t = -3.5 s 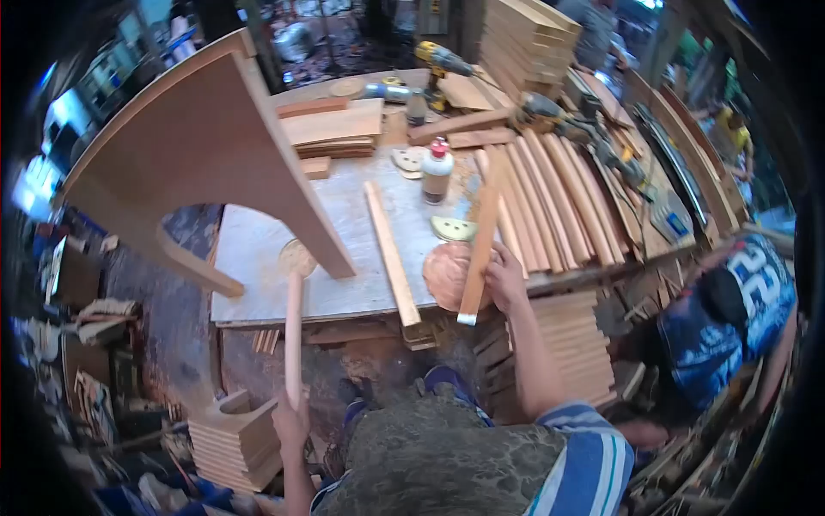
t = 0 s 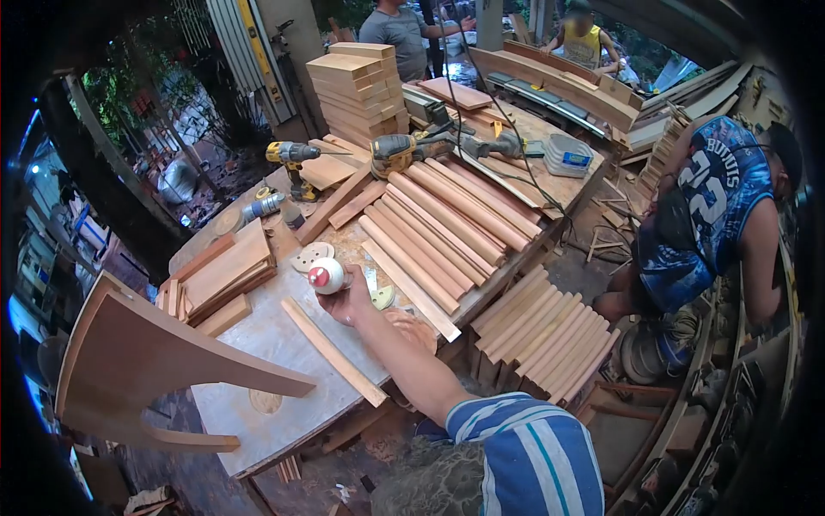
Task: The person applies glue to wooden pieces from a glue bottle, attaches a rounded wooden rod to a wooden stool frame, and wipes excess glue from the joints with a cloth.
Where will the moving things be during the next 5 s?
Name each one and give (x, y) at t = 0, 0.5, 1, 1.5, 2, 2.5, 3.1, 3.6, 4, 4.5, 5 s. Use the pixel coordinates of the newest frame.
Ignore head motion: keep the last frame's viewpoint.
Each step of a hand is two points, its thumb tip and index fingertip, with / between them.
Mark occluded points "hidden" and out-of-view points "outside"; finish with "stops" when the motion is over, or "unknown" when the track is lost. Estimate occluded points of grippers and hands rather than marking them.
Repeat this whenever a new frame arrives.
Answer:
white glue bottle with red cap: (327, 276) (333, 337) (352, 381) (339, 407) (294, 442) (261, 504) (260, 515) (259, 509) outside outside outside
rounded wooden rod: hidden hidden outside outside outside (263, 500) (270, 493) (257, 480) outside (253, 511) (254, 510)
right hand: (348, 263)/(323, 271) (352, 323)/(323, 318) (375, 357)/(345, 357) (355, 390)/(332, 377) (303, 434)/(289, 409) (255, 508)/(251, 474) outside/(252, 487) (247, 511)/(247, 482) outside/(230, 499) outside/(225, 515) outside/(217, 515)

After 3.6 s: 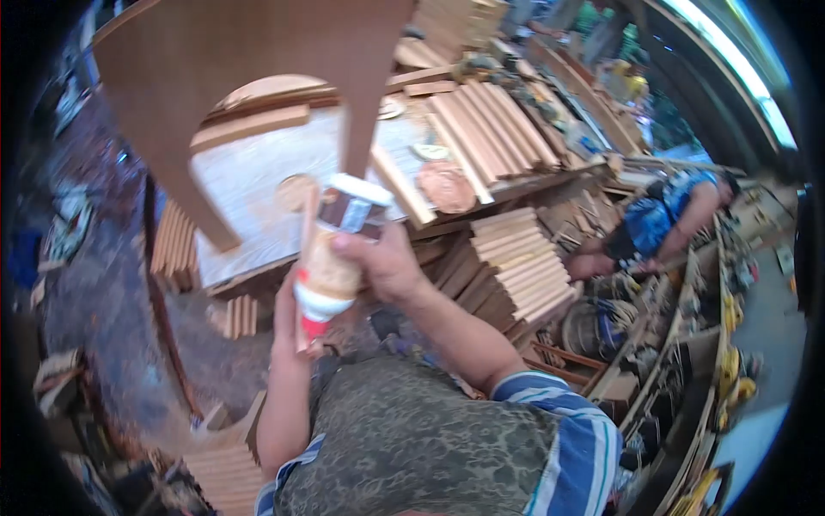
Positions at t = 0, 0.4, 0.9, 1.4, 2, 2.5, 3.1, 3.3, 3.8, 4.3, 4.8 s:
white glue bottle with red cap: (336, 253) (332, 261) (317, 274) (308, 277) (319, 254) (347, 213) (380, 188) (400, 173) (449, 161) (498, 148) (417, 122)
rounded wooden rod: (305, 245) (303, 352) (292, 282) (292, 280) (303, 333) (295, 369) (297, 363) (303, 355) (321, 345) (306, 319) (310, 282)
left hand: (299, 263)/(322, 255) (292, 270)/(312, 260) (283, 272)/(314, 256) (284, 275)/(314, 261) (285, 311)/(313, 313) (276, 358)/(307, 358) (270, 372)/(305, 366) (270, 375)/(304, 368) (283, 372)/(318, 364) (265, 370)/(302, 360) (295, 336)/(330, 345)
right hand: (333, 242)/(337, 212) (325, 262)/(325, 213) (317, 278)/(312, 230) (307, 271)/(303, 225) (314, 253)/(320, 206) (347, 203)/(356, 168) (379, 181)/(390, 149) (399, 166)/(412, 139) (446, 157)/(464, 124) (524, 144)/(503, 131) (430, 125)/(412, 115)

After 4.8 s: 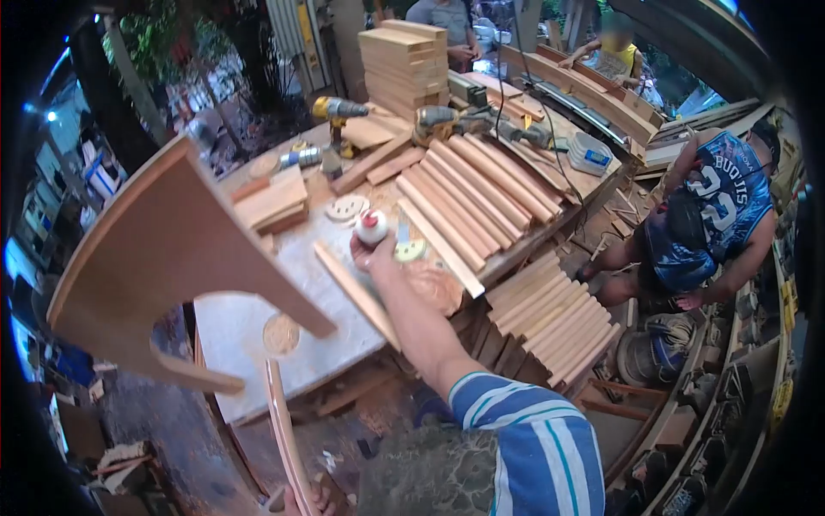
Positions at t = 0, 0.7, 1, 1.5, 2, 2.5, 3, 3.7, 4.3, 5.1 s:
rounded wooden rod: (286, 439) (311, 396) (303, 393) (291, 399) (288, 389) (290, 390) (294, 388) (293, 388) (297, 390) (280, 465)
flat wooden spreader stick: (441, 246) (441, 246) (435, 234) (434, 235) (434, 235) (434, 233) (436, 229) (435, 231) (447, 226) (528, 369)
left hand: (280, 482)/(309, 488) (308, 438)/(338, 445) (306, 438)/(334, 447) (300, 445)/(328, 444) (298, 439)/(318, 419) (301, 441)/(324, 420) (297, 437)/(328, 441) (297, 440)/(324, 422) (296, 438)/(325, 435) (265, 494)/(292, 510)
right hand: (389, 226)/(365, 224) (411, 232)/(407, 239) (451, 255)/(453, 248) (445, 254)/(446, 255) (443, 258)/(445, 257) (444, 257)/(443, 257) (444, 253)/(446, 254) (445, 251)/(444, 250) (457, 257)/(465, 244) (521, 388)/(529, 366)

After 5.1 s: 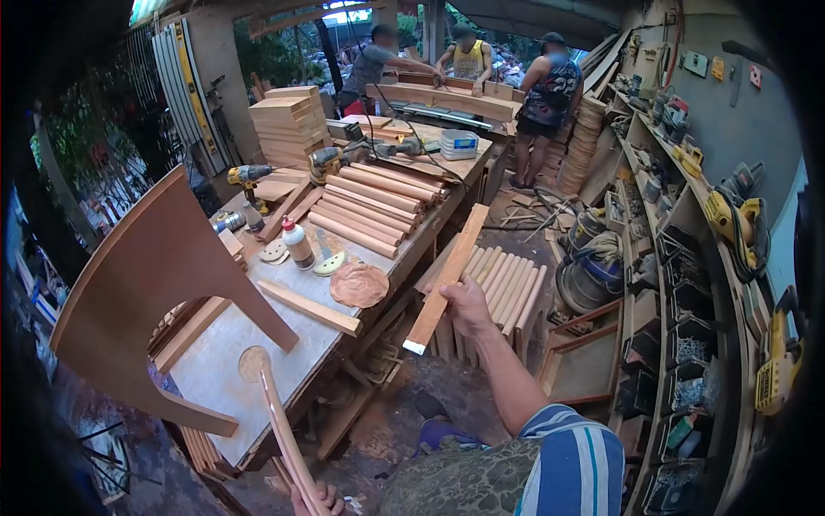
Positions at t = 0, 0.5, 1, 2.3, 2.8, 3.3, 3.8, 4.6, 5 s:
rounded wooden rod: (287, 445) (294, 441) (294, 427) (327, 427) (340, 410) (347, 382) (360, 341) (387, 293) (391, 302)
flat wooden spreader stick: (446, 279) (445, 259) (424, 248) (360, 229) (391, 203) (420, 201) (466, 235) (516, 261) (520, 257)
left hand: (285, 486)/(316, 492) (285, 478)/(316, 473) (290, 465)/(320, 458) (326, 465)/(341, 446) (336, 447)/(346, 428) (338, 412)/(349, 394) (349, 353)/(368, 350) (378, 287)/(397, 304) (381, 300)/(397, 311)
right hand: (443, 287)/(443, 274) (442, 266)/(442, 254) (422, 253)/(421, 239) (317, 305)/(333, 232) (329, 303)/(336, 247) (349, 304)/(358, 253) (380, 337)/(385, 280) (420, 351)/(435, 286) (419, 346)/(432, 287)

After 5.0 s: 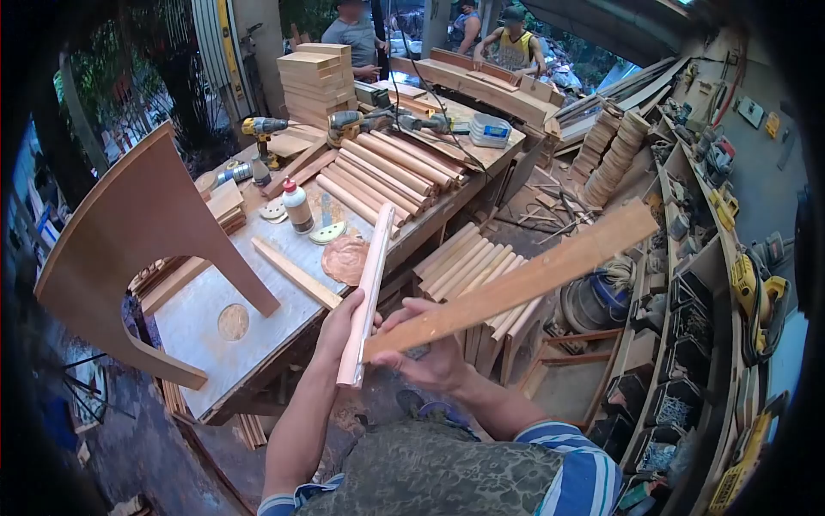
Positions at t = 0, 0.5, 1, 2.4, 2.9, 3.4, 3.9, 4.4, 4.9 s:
rounded wooden rod: (369, 294) (366, 303) (363, 329) (367, 329) (363, 288) (362, 299) (366, 311) (354, 324) (314, 383)
flat wooden spreader stick: (516, 286) (509, 261) (526, 229) (538, 233) (509, 335) (497, 303) (487, 241) (439, 192) (435, 165)
left hand: (359, 290)/(374, 305) (353, 306)/(370, 320) (344, 339)/(365, 338) (350, 340)/(368, 326) (358, 281)/(372, 297) (357, 287)/(372, 305) (356, 296)/(374, 310) (346, 313)/(362, 318) (302, 388)/(323, 379)
right hand: (378, 357)/(404, 299) (380, 328)/(409, 282) (403, 279)/(434, 237) (406, 280)/(436, 240) (361, 386)/(381, 343) (365, 362)/(388, 317) (363, 333)/(384, 295) (354, 309)/(377, 266) (404, 199)/(412, 189)

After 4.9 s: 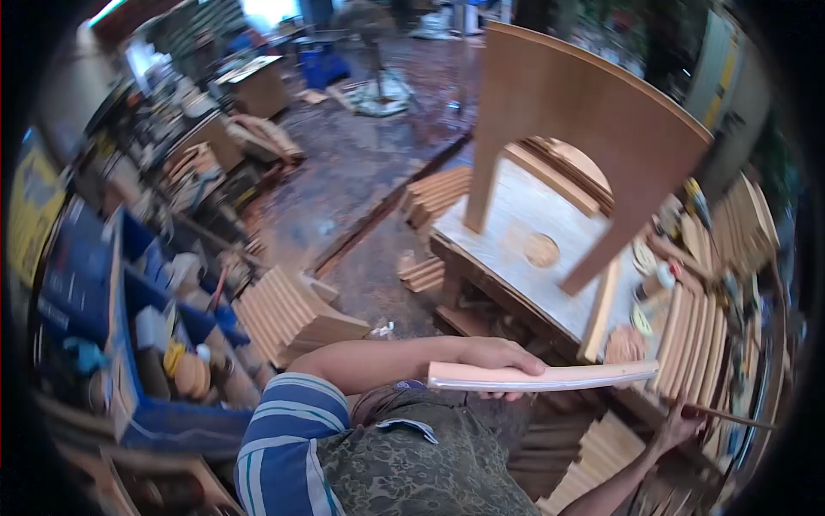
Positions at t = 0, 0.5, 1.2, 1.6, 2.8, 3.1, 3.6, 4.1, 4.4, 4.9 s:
rounded wooden rod: (544, 378) (425, 314) (616, 110) (626, 15) (533, 16) (538, 14) (536, 6) (527, 1) outside (526, 6)
flat wooden spreader stick: (715, 413) (652, 345) (646, 351) stops
left hand: (542, 370)/(545, 384) (406, 374)/(400, 343) (503, 130)/(512, 73) (592, 21)/outside (499, 35)/outside (502, 34)/outside (505, 28)/outside (495, 26)/outside stops
right hand: (689, 398)/(695, 399) (635, 370)/(645, 373) (752, 278)/(769, 259) (629, 23)/outside (566, 28)/(587, 26) (576, 25)/(593, 18) (578, 10)/(586, 2) outside outside (558, 2)/outside

